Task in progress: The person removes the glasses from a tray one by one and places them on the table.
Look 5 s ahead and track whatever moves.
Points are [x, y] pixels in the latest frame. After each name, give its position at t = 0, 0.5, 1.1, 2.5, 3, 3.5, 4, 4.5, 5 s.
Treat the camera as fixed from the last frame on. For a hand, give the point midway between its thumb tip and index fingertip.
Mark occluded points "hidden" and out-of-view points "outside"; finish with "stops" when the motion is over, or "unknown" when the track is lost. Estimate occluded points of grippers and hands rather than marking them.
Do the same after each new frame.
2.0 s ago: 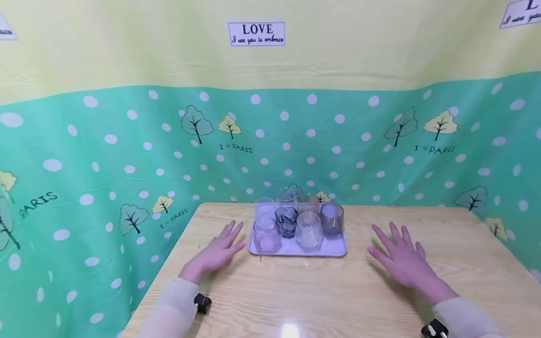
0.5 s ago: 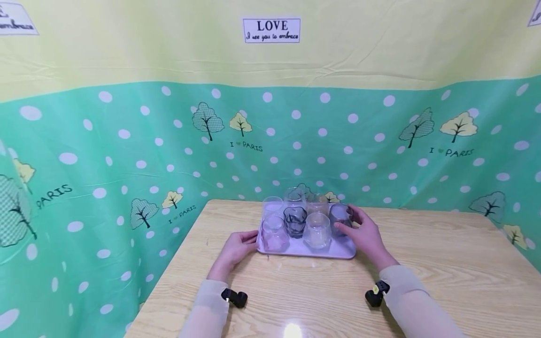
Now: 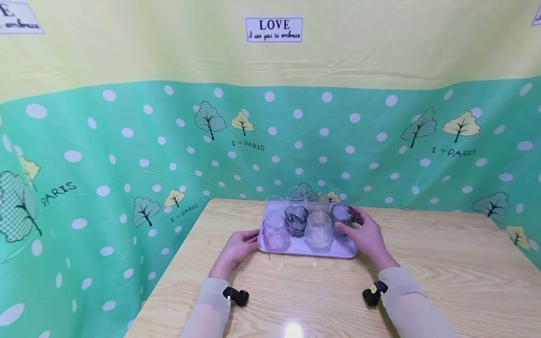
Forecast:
smoky grey faceted glass: [342, 220] [342, 220] [343, 220] [378, 246] stops
right hand: [343, 215] [343, 215] [344, 216] [382, 240] [382, 241] [380, 239] [380, 239] [386, 233] [374, 216]

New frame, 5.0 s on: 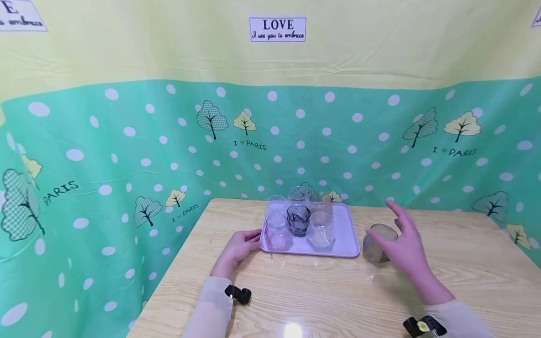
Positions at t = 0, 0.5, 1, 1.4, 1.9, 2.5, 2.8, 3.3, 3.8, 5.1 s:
right hand: [377, 215] [335, 219] [324, 224] [324, 223] [323, 223] [322, 226] [322, 226] [322, 226] [321, 226] [328, 225]

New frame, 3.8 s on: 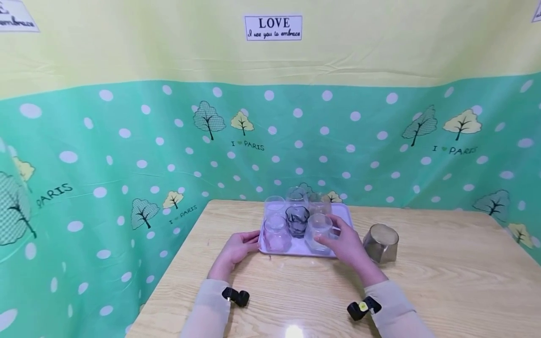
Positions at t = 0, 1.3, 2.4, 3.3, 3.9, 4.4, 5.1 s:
clear faceted glass: [320, 232] [326, 231] [372, 226] [411, 229] [428, 239] [421, 250] [417, 249]
right hand: [320, 226] [327, 226] [378, 220] [421, 223] [439, 233] [429, 242] [424, 241]

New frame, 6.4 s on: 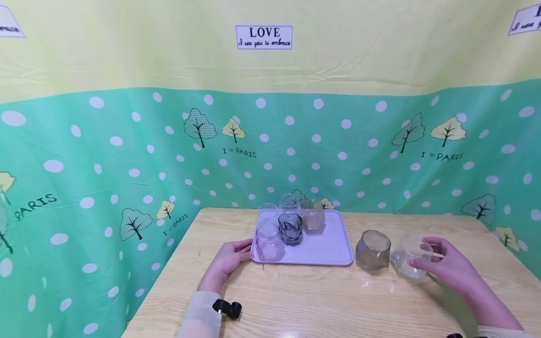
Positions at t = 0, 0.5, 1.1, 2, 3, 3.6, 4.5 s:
right hand: [419, 249] [420, 249] [422, 230] [319, 218] [313, 207] stops

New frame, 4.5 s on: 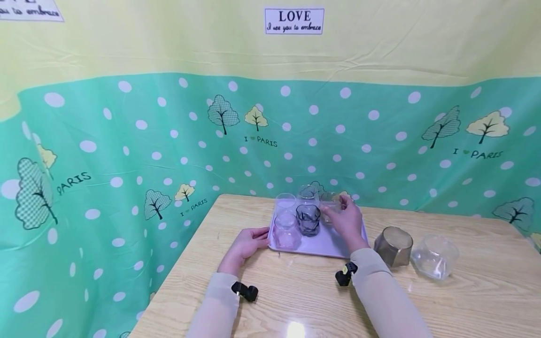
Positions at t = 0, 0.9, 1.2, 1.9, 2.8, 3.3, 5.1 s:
amber faceted glass: [330, 209] [336, 204] [340, 196] [362, 188] [399, 199] [441, 209] hidden
right hand: [332, 202] [338, 197] [342, 190] [366, 179] [408, 193] [453, 204] unknown

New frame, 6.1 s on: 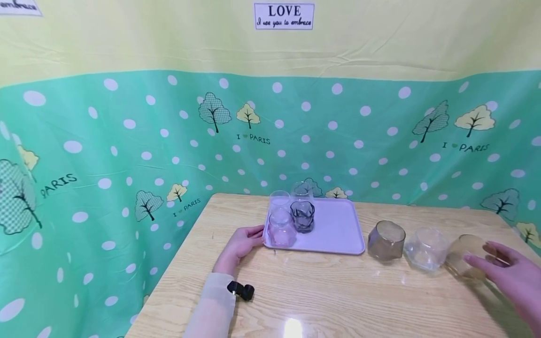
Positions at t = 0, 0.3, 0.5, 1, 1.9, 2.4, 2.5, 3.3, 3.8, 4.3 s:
right hand: [484, 249] [484, 250] [485, 250] [486, 250] [483, 224] [405, 214] [393, 215] [321, 224] [312, 221] [305, 211]

